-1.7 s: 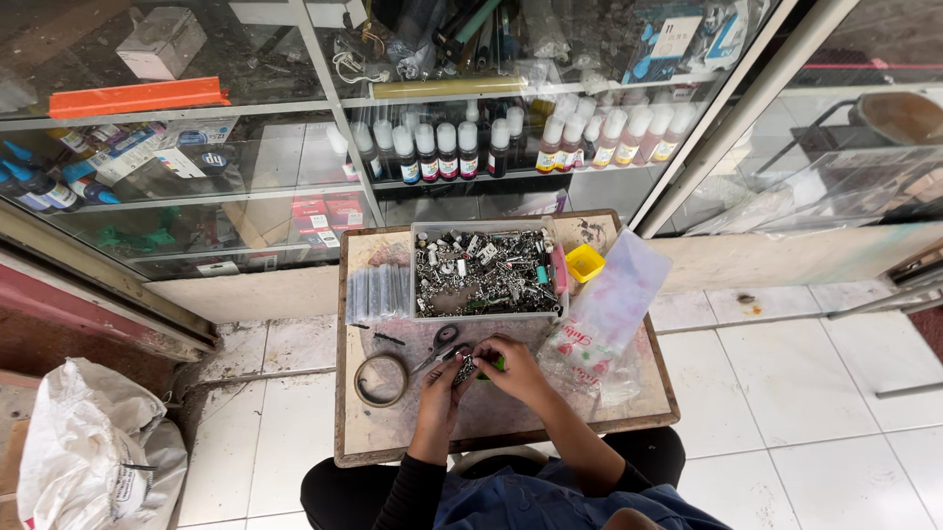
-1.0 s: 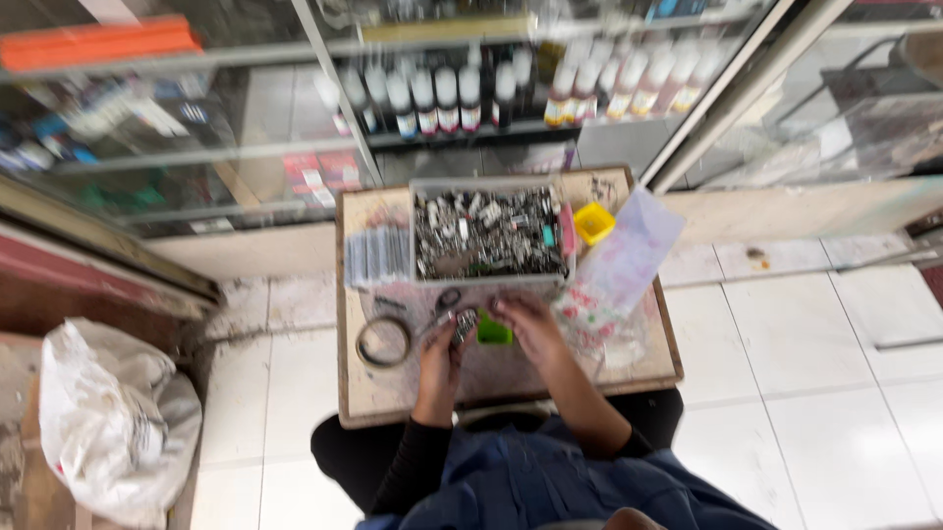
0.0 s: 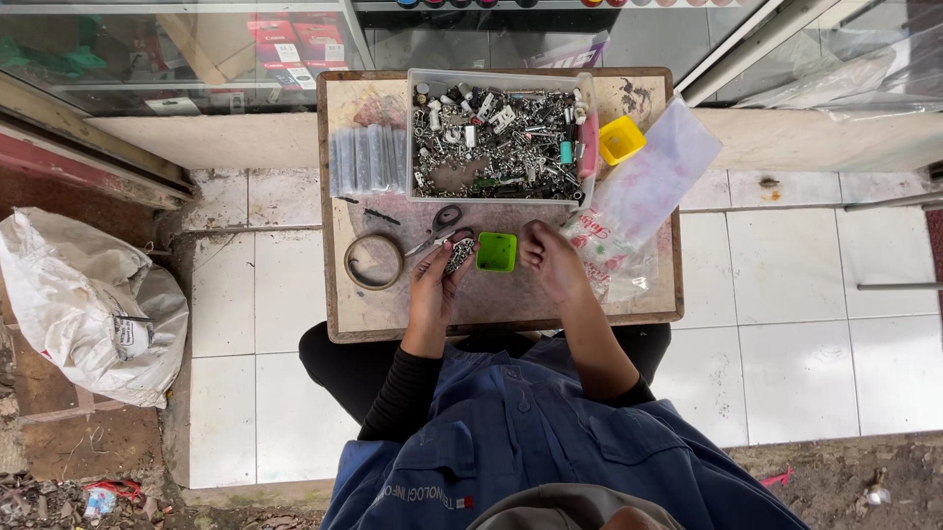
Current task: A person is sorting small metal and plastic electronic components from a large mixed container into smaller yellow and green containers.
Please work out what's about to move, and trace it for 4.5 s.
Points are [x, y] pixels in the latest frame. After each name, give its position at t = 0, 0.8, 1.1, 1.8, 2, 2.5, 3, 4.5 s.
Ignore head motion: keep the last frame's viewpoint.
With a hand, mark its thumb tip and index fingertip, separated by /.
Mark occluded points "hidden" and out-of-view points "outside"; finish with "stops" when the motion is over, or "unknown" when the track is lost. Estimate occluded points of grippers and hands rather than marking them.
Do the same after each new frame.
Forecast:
right hand: [533, 225]/[524, 231] [534, 232]/[528, 222] [553, 233]/[544, 220] [575, 241]/[564, 230] [572, 240]/[559, 228] [515, 257]/[498, 240] [496, 251]/[494, 242] [484, 239]/[486, 233]

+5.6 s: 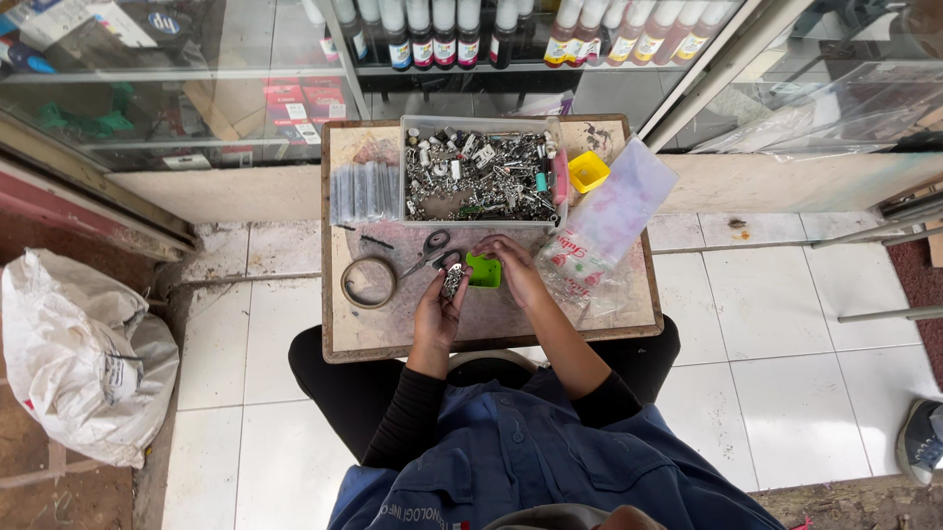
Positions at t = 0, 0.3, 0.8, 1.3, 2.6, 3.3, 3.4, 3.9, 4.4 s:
right hand: [494, 240]/[479, 240] [477, 251]/[466, 246] [467, 272]/[467, 265] [473, 273]/[476, 267] [463, 279]/[458, 272] [504, 256]/[493, 245] [518, 250]/[493, 237] [499, 253]/[466, 244] [475, 270]/[471, 260]

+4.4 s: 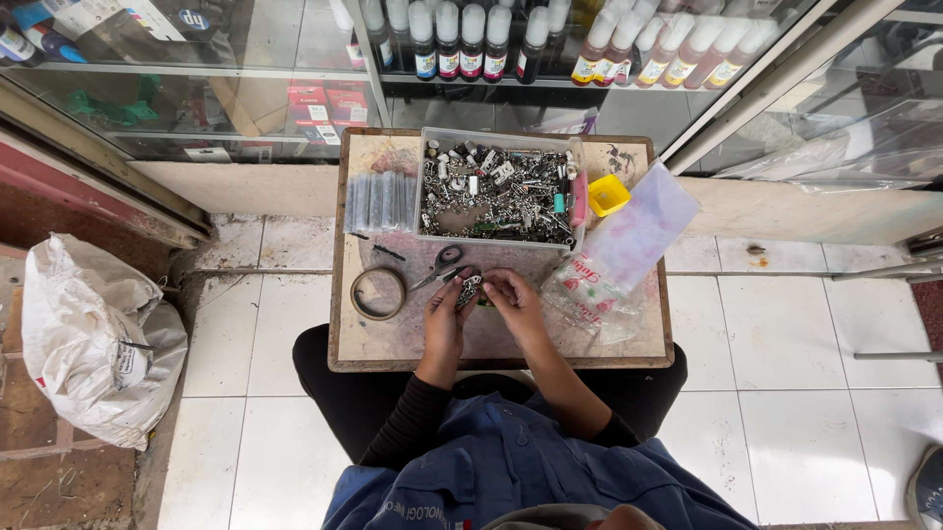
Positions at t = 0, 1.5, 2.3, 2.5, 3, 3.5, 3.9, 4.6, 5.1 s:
left hand: [459, 279]/[466, 272] [469, 282]/[477, 273] [464, 281]/[472, 276] [458, 282]/[466, 275] [449, 282]/[459, 272] [456, 281]/[463, 274] [464, 286]/[469, 285] [465, 286]/[471, 285] [470, 291]/[477, 290]
right hand: [485, 284]/[482, 274] [486, 289]/[497, 273] [484, 292]/[498, 266] [490, 300]/[499, 277] [535, 261]/[514, 251] [486, 290]/[482, 276] [476, 301]/[472, 291] [476, 299]/[474, 286] [482, 304]/[481, 291]

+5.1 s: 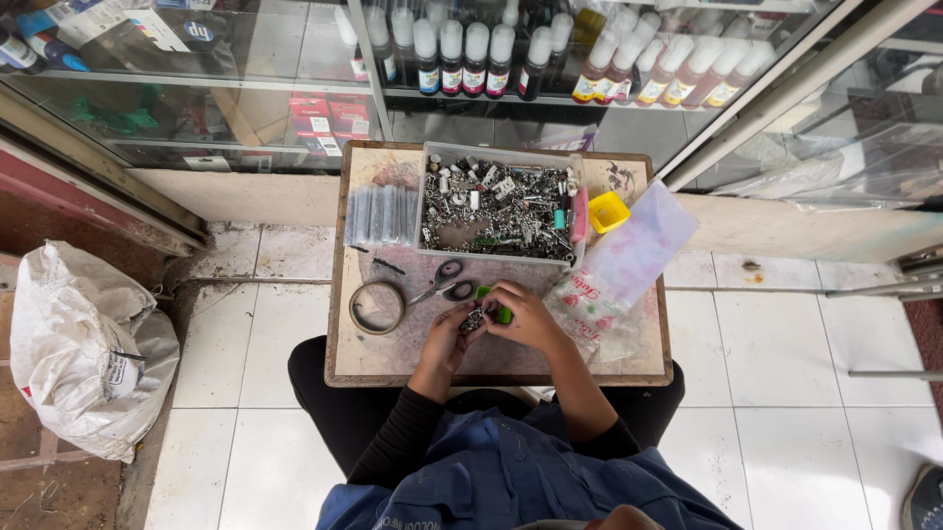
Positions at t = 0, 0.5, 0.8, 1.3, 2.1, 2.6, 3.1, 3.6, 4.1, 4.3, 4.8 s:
right hand: [484, 318]/[484, 305] [481, 310]/[481, 304] [484, 307]/[484, 303] [484, 309]/[479, 300] [492, 303]/[489, 296] [485, 311]/[481, 305] [512, 290]/[506, 282] [564, 275]/[530, 257] [475, 322]/[472, 303] [477, 315]/[478, 310] [470, 314]/[468, 309]

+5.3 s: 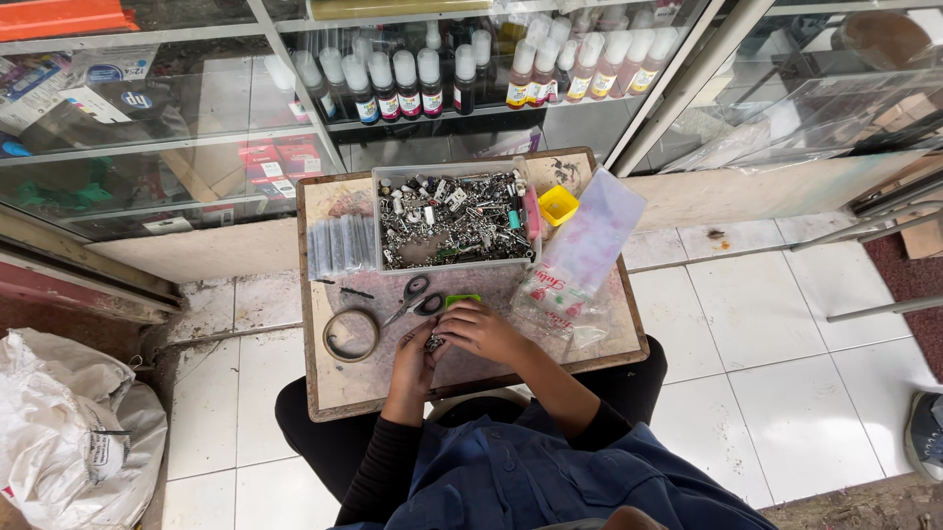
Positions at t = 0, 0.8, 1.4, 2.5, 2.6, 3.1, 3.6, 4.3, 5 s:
right hand: [440, 334]/[437, 328] [484, 288]/[477, 283] [444, 330]/[445, 327] [445, 326]/[441, 318] [446, 328]/[442, 322] [461, 337]/[462, 333] [500, 304]/[476, 287] [488, 311]/[471, 272] [454, 326]/[446, 310]

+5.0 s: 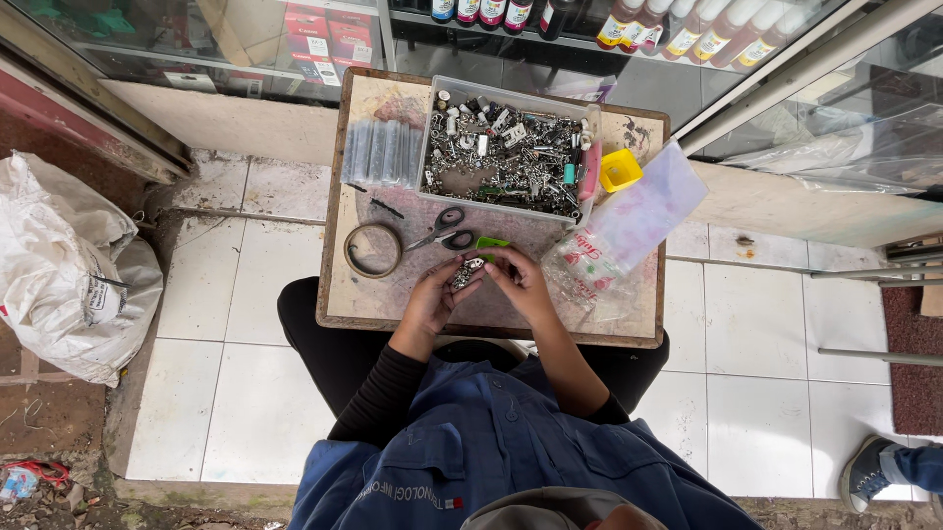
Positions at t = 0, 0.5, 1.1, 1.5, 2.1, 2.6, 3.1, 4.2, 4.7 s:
clump of small metal screws and parts: [466, 274] [463, 268] [467, 267] [441, 253] [448, 250] [466, 275] [474, 277] [487, 244] [484, 243]
left hand: [460, 258]/[472, 255] [460, 254]/[469, 250] [462, 253]/[468, 246] [430, 242]/[440, 233] [438, 239]/[449, 231] [462, 257]/[472, 251] [465, 265]/[472, 250] [477, 229]/[485, 227] [474, 233]/[481, 230]
right hand: [485, 264]/[481, 246] [472, 267]/[481, 250] [472, 259]/[478, 268] [530, 247]/[525, 237] [529, 236]/[499, 223] [467, 272]/[466, 264] [476, 279]/[477, 271] [497, 234]/[497, 225] [503, 235]/[501, 225]

